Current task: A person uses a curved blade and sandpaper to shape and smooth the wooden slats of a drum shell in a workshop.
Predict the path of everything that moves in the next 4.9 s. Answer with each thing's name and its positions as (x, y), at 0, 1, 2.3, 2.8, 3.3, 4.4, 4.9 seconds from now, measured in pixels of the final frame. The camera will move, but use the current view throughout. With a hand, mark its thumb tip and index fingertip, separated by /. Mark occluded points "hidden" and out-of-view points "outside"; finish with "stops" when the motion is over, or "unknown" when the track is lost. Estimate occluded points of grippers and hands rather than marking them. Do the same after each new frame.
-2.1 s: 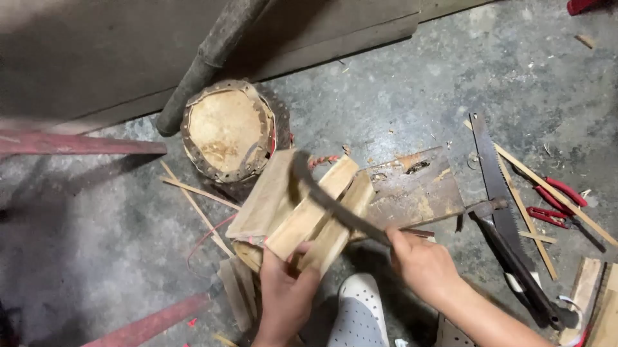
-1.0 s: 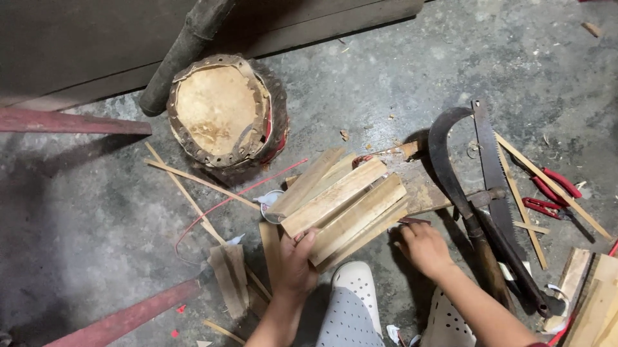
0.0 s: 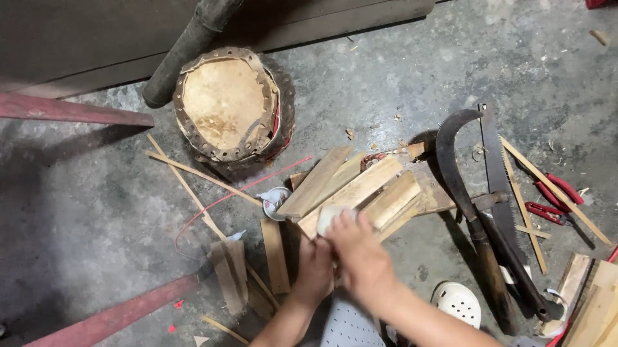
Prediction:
piece of sandpaper: (333, 218) (342, 228) (400, 177) (344, 229) (400, 171) (342, 230) (398, 164)
left hand: (323, 236)/(337, 219) (321, 234)/(338, 217) (340, 232)/(356, 219) (339, 235)/(351, 229) (355, 243)/(352, 214) (342, 241)/(345, 231) (341, 241)/(345, 238)
right hand: (343, 249)/(329, 228) (359, 247)/(356, 224) (392, 205)/(390, 187) (355, 249)/(353, 226) (393, 197)/(387, 185) (367, 258)/(352, 229) (394, 190)/(384, 182)

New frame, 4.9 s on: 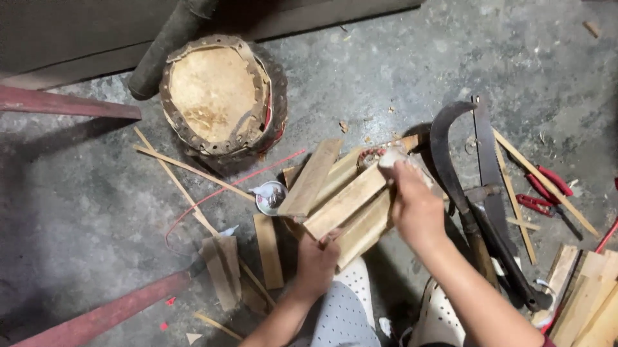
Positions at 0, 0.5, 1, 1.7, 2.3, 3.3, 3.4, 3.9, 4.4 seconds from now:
piece of sandpaper: (392, 160) (345, 227) (397, 166) (394, 166) (365, 198) (343, 216) (384, 179) (372, 197) (466, 194)
left hand: (335, 238)/(338, 235) (337, 239)/(337, 219) (336, 241)/(340, 233) (334, 233)/(339, 219) (335, 235)/(337, 243) (338, 247)/(340, 225) (336, 244)/(337, 225) (281, 210)/(322, 200) (324, 250)/(335, 236)
right hand: (388, 186)/(378, 178) (357, 248)/(350, 224) (384, 202)/(378, 185) (383, 200)/(378, 185) (372, 214)/(381, 195) (354, 242)/(349, 220) (378, 210)/(372, 191) (380, 220)/(370, 208) (487, 201)/(471, 186)

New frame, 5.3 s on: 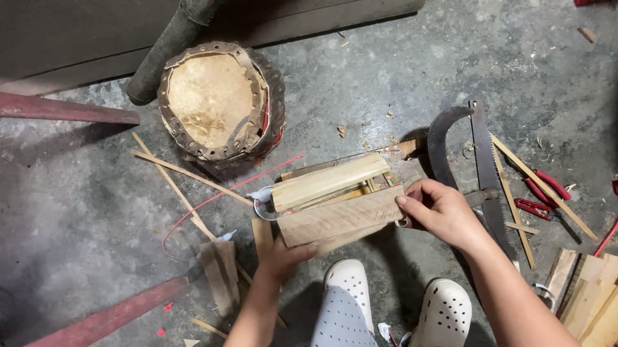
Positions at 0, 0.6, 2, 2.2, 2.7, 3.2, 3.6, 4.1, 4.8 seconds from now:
wooden slat drum shell: (338, 202) (333, 207) (270, 257) (273, 260) (278, 249) (314, 190) (341, 154) (342, 163) (338, 160)
piece of sandpaper: (405, 221) (412, 235) hidden hidden hidden hidden hidden hidden (365, 226)
left hand: (319, 254)/(306, 220) (304, 251)/(281, 208) unknown
right hand: (402, 201)/(404, 202) (391, 240)/(395, 207) (362, 335)/(367, 325) (362, 334)/(367, 331) (363, 322)/(376, 275) (381, 242)/(383, 227) (365, 215)/(363, 211) (375, 231)/(380, 228) (364, 212)/(374, 190)

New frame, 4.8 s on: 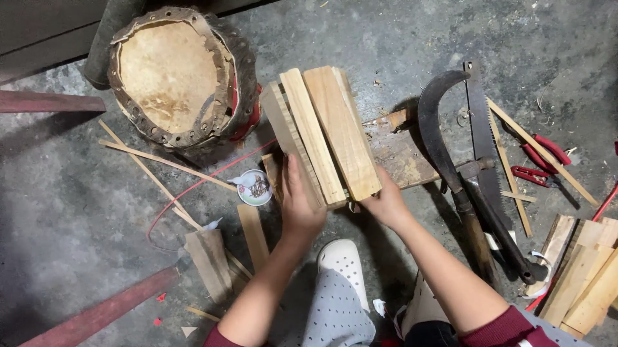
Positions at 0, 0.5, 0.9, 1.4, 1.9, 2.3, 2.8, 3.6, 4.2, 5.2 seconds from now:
wooden slat drum shell: (322, 138) (316, 125) (315, 126) (315, 125) (318, 125) (315, 127) (316, 132) (313, 136) (306, 152) (379, 184)
piece of sandpaper: (354, 206) (351, 202) (350, 204) (352, 205) (352, 205) (362, 209) hidden hidden (378, 227) (378, 227)
left hand: (315, 209)/(290, 153) (316, 188)/(279, 138) (313, 186)/(278, 137) (313, 185)/(277, 135) (316, 189)/(279, 142) (313, 185)/(283, 154) (314, 194)/(282, 157) (317, 187)/(281, 162) (308, 205)/(265, 165) (313, 208)/(318, 178)
right hand: (353, 192)/(363, 168) (352, 188)/(353, 189) (353, 186)/(355, 184) (359, 184)/(355, 182) (360, 186)/(358, 186) (361, 195)/(358, 194) (350, 197)/(356, 203) (349, 199)/(357, 202) (394, 178)/(395, 169) (452, 92)/(409, 110)

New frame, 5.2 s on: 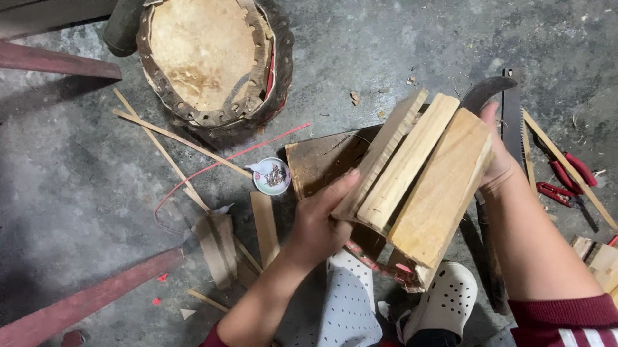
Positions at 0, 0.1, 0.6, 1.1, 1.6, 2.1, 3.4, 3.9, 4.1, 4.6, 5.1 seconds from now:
wooden slat drum shell: (415, 188) (418, 191) (377, 138) (379, 132) (383, 134) (384, 136) (365, 134) (363, 134) (361, 135) stops
claw hammer with black handle: (523, 241) (523, 241) (523, 241) (523, 241) (523, 241) (523, 241) (523, 241) (523, 241) (523, 241) (510, 224) (517, 212)
left hand: (346, 206)/(359, 175) (349, 206)/(363, 179) (328, 181)/(325, 154) (323, 185)/(335, 150) (343, 182)/(348, 153) (351, 208)/(343, 219) (348, 207)/(349, 205) (344, 205)/(345, 214) (341, 209)/(341, 223) (342, 201)/(341, 218) (341, 208)/(337, 222)
right hand: (504, 100)/(448, 113) (508, 102)/(454, 114) (467, 100)/(454, 103) (392, 206)/(396, 195) (382, 208)/(396, 189) (383, 206)/(395, 188) (368, 201)/(377, 187) (366, 200)/(375, 188) (370, 201)/(379, 190) (501, 216)/(520, 212) (512, 221)/(523, 218)

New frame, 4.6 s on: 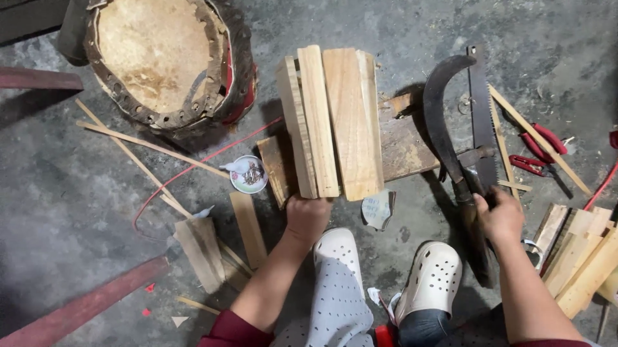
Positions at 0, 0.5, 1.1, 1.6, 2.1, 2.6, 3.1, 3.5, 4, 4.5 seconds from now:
wooden slat drum shell: (331, 123) (329, 123) (335, 115) (337, 115) (338, 114) (341, 112) (338, 115) (336, 113) (334, 121) (332, 117)
claw hammer with black handle: (486, 200) (490, 187) (405, 244) (376, 226) (387, 227) (392, 227) (396, 224) (400, 219) (395, 220) (394, 214)
left hand: (320, 194)/(320, 211) (321, 201)/(319, 215) (341, 193)/(332, 203) (334, 195)/(329, 205) (333, 194)/(326, 200) (336, 192)/(328, 197) (341, 196)/(331, 198) (339, 196)/(329, 198) stops
right hand: (477, 193)/(494, 186) (488, 196)/(498, 192) (392, 255)/(395, 254) (357, 227)/(371, 220) (365, 224)/(383, 222) (375, 226)/(395, 220) (385, 231)/(404, 221) (387, 225)/(406, 216) (381, 227)/(402, 218) (385, 225)/(402, 211)

